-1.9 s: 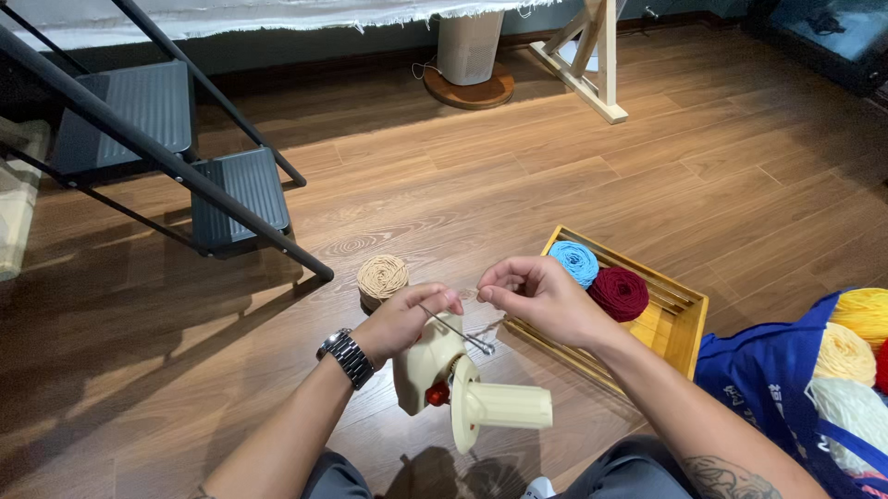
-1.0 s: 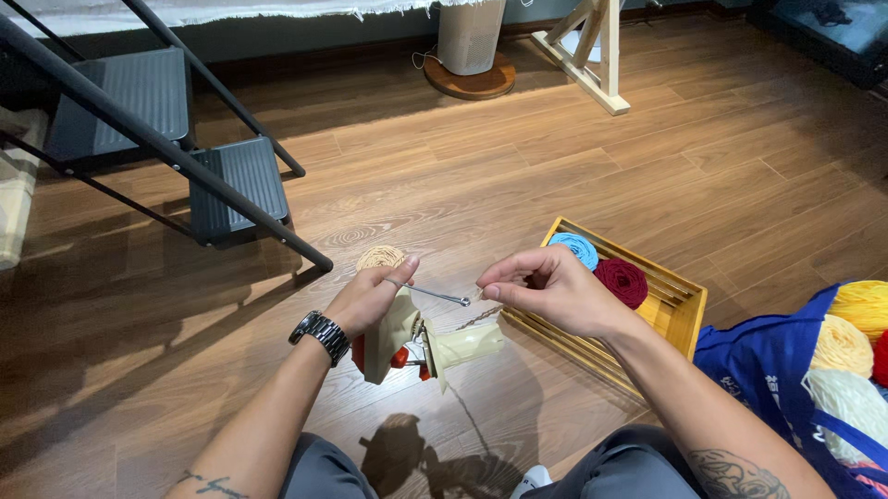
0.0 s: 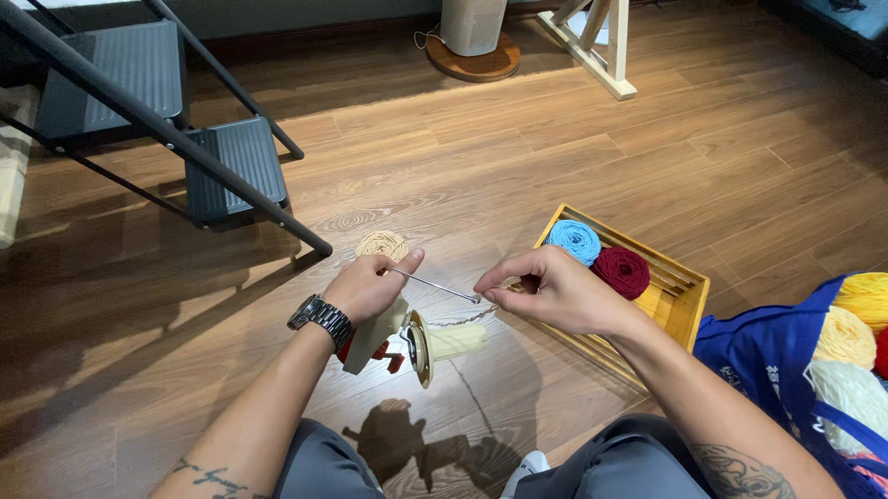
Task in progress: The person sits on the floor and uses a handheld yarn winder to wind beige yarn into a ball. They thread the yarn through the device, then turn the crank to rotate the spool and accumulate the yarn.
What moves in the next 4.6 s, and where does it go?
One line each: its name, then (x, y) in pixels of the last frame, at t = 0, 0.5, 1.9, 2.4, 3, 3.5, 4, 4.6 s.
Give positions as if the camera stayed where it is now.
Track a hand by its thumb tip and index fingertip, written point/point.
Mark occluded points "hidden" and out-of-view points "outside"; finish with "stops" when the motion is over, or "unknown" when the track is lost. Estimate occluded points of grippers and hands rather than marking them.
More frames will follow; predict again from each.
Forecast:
right hand: (487, 297)/(470, 291) (489, 300)/(478, 296) (486, 297)/(479, 293) (489, 276)/(497, 297) (491, 279)/(493, 293) (511, 253)/(474, 264) (502, 286)/(492, 277) (494, 298)/(488, 298)

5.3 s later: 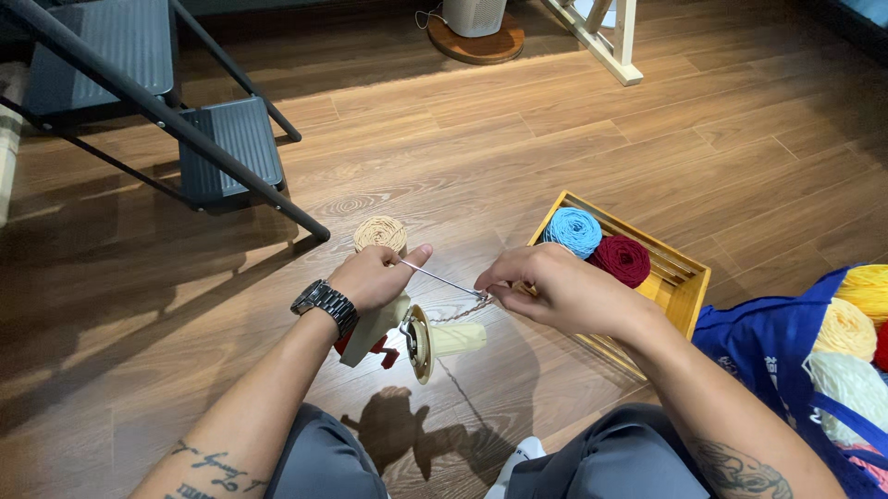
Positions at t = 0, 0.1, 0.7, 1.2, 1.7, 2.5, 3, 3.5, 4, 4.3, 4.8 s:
cream yarn winder with orange crank: (400, 333) (400, 333) (402, 337) (415, 341) (418, 291) (427, 326) (415, 284) (415, 278) (422, 278) stops
beige yarn strand: (480, 302) (480, 302) (465, 302) (467, 294) (443, 220) (470, 290) (440, 229) (449, 234) (456, 232) (461, 233) (454, 225)
left hand: (435, 247)/(411, 275) (434, 248)/(412, 276) (429, 248)/(411, 285) (426, 240)/(426, 290) (382, 207)/(410, 249) (418, 230)/(433, 273) (377, 196)/(407, 240) (373, 199)/(414, 244) (378, 199)/(420, 240) (380, 201)/(421, 242) (371, 202)/(422, 244)
right hand: (495, 295)/(491, 300) (490, 294)/(486, 297) (482, 296)/(474, 299) (475, 278)/(466, 276) (495, 261)/(490, 242) (481, 289)/(476, 290) (485, 278)/(478, 276) (492, 274)/(484, 270) (490, 256)/(480, 245) (490, 248)/(485, 234) (492, 247)/(482, 223)

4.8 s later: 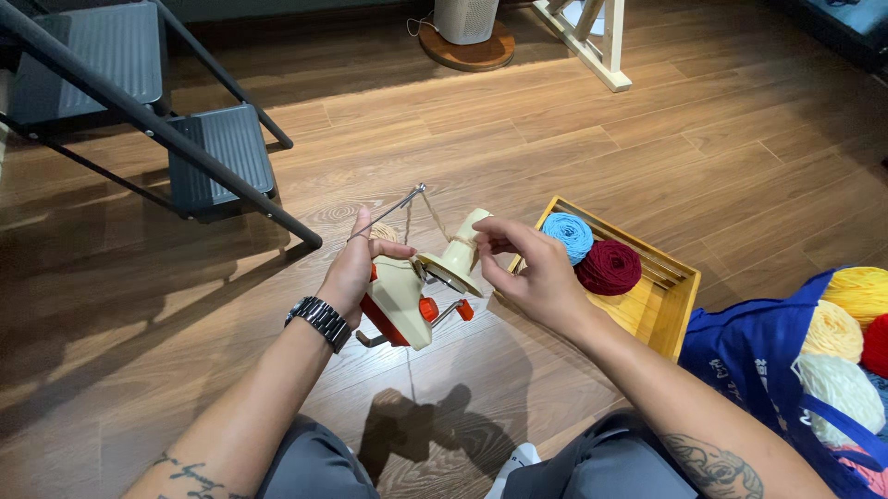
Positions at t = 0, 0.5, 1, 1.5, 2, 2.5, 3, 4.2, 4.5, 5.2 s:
cream yarn winder with orange crank: (418, 283) (419, 285) (424, 280) (425, 276) (430, 276) (428, 276) (430, 279) (432, 280) (431, 279) (423, 263)
beige yarn strand: (445, 233) (450, 238) (449, 232) (455, 226) (454, 224) (450, 218) (454, 225) (456, 225) (456, 225) (447, 202)
left hand: (362, 210)/(414, 252) (366, 210)/(413, 251) (365, 211)/(411, 249) (378, 209)/(422, 246) (374, 212)/(423, 248) (364, 207)/(416, 247) (368, 210)/(424, 251) (367, 212)/(427, 253) (359, 212)/(425, 249) (334, 207)/(374, 229)
right hand: (483, 254)/(473, 230) (481, 254)/(483, 229) (483, 250)/(480, 222) (487, 241)/(480, 224) (486, 245)/(485, 235) (491, 241)/(483, 235) (483, 251)/(489, 248) (489, 241)/(486, 235) (504, 219)/(502, 214) (482, 273)/(474, 280)

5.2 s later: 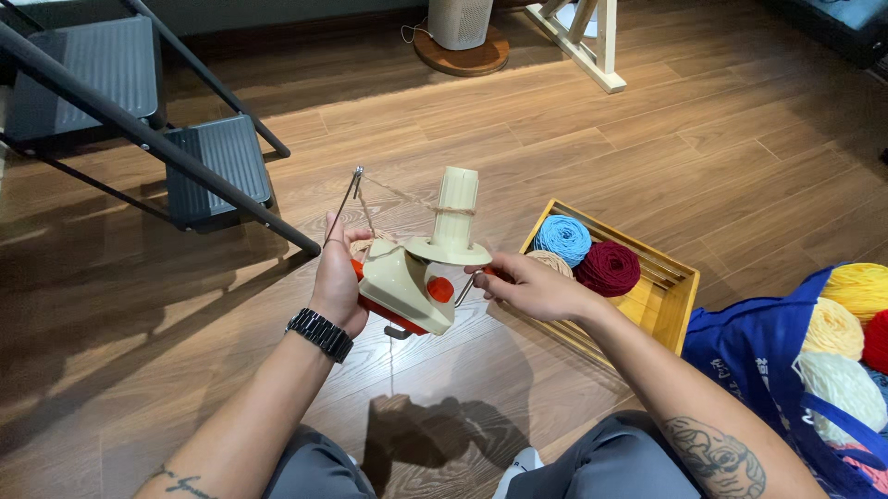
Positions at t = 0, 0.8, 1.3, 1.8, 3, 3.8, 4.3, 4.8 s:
cream yarn winder with orange crank: (419, 269) (395, 247) (385, 238) (389, 237) (397, 236) (406, 238) (414, 232) (405, 225)
beige yarn strand: (441, 208) (401, 183) (395, 170) (406, 169) (398, 183) (409, 195) (415, 208) (404, 188)
left hand: (329, 216)/(370, 236) (303, 216)/(370, 229) (282, 213)/(353, 223) (300, 201)/(361, 219) (367, 227)/(383, 236) (383, 248)/(379, 223) (396, 253)/(383, 222) (383, 247)/(376, 216)
right hand: (478, 278)/(470, 285) (477, 265)/(462, 258) (459, 333)/(430, 297) (449, 306)/(429, 296) (462, 305)/(445, 301) (474, 298)/(451, 284) (496, 250)/(486, 245) (487, 271)/(483, 262)

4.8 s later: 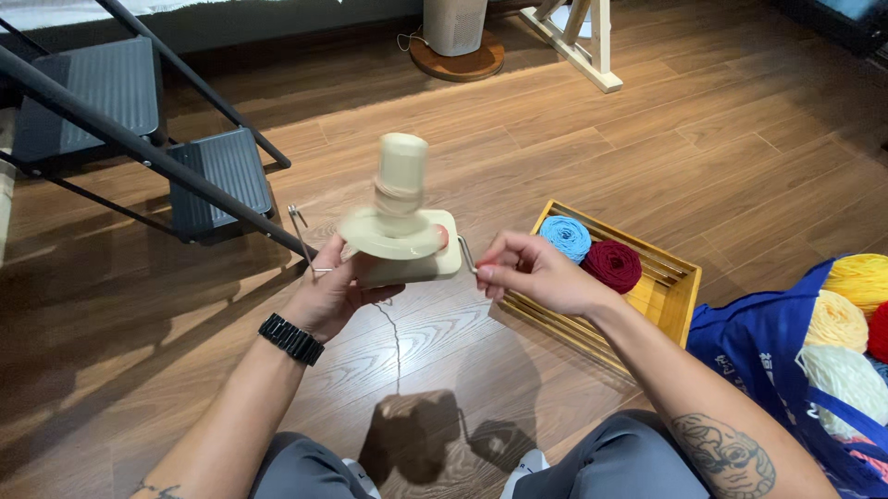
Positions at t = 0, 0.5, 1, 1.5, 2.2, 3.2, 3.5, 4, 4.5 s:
cream yarn winder with orange crank: (400, 230) (433, 238) (412, 220) (431, 237) (428, 238) (414, 234) (422, 238) (407, 230) (415, 228)
beige yarn strand: (397, 194) (431, 199) (407, 185) (421, 204) (422, 208) (418, 208) (425, 211) (410, 200) (415, 187)
left hand: (378, 253)/(371, 223) (403, 264)/(403, 234) (383, 242)/(388, 228) (409, 260)/(415, 246) (403, 258)/(409, 249) (393, 254)/(398, 244) (390, 252)/(396, 243) (379, 245)/(386, 240) (379, 255)/(390, 230)
right hand: (482, 274)/(478, 265) (494, 248)/(492, 238) (497, 252)/(490, 237) (491, 259)/(490, 249) (489, 261)/(486, 246) (511, 231)/(503, 223) (479, 285)/(475, 277) (487, 275)/(478, 271) (476, 295)/(477, 286)

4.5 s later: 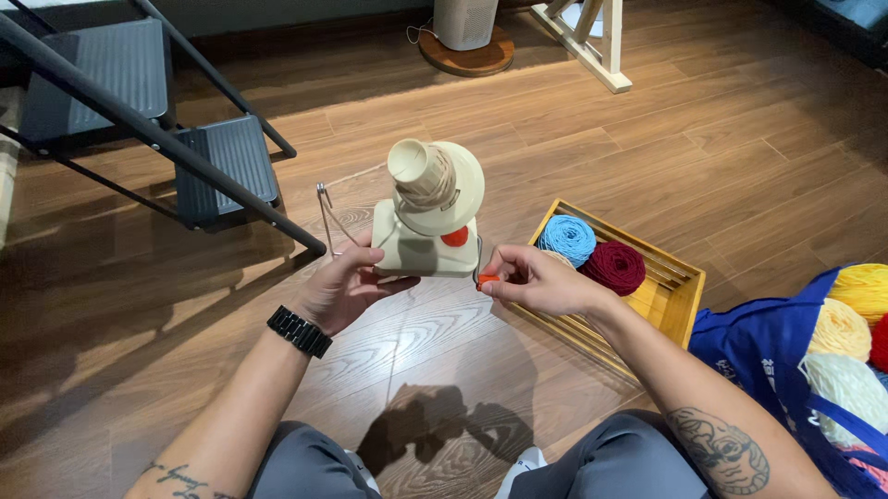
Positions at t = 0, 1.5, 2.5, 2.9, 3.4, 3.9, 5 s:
cream yarn winder with orange crank: (427, 222) (418, 239) (420, 237) (428, 239) (422, 233) (412, 232) (424, 235)
beige yarn strand: (430, 180) (435, 221) (418, 217) (433, 213) (417, 198) (420, 211) (428, 212)
left hand: (392, 248)/(402, 223) (408, 264)/(401, 243) (406, 270)/(404, 238) (411, 268)/(410, 246) (414, 265)/(411, 253) (401, 261)/(394, 239) (413, 264)/(411, 244)
right hand: (486, 292)/(487, 282) (486, 299)/(481, 293) (488, 271)/(484, 260) (520, 232)/(516, 217) (491, 268)/(490, 261) (483, 296)/(479, 292) (481, 282)/(480, 276)

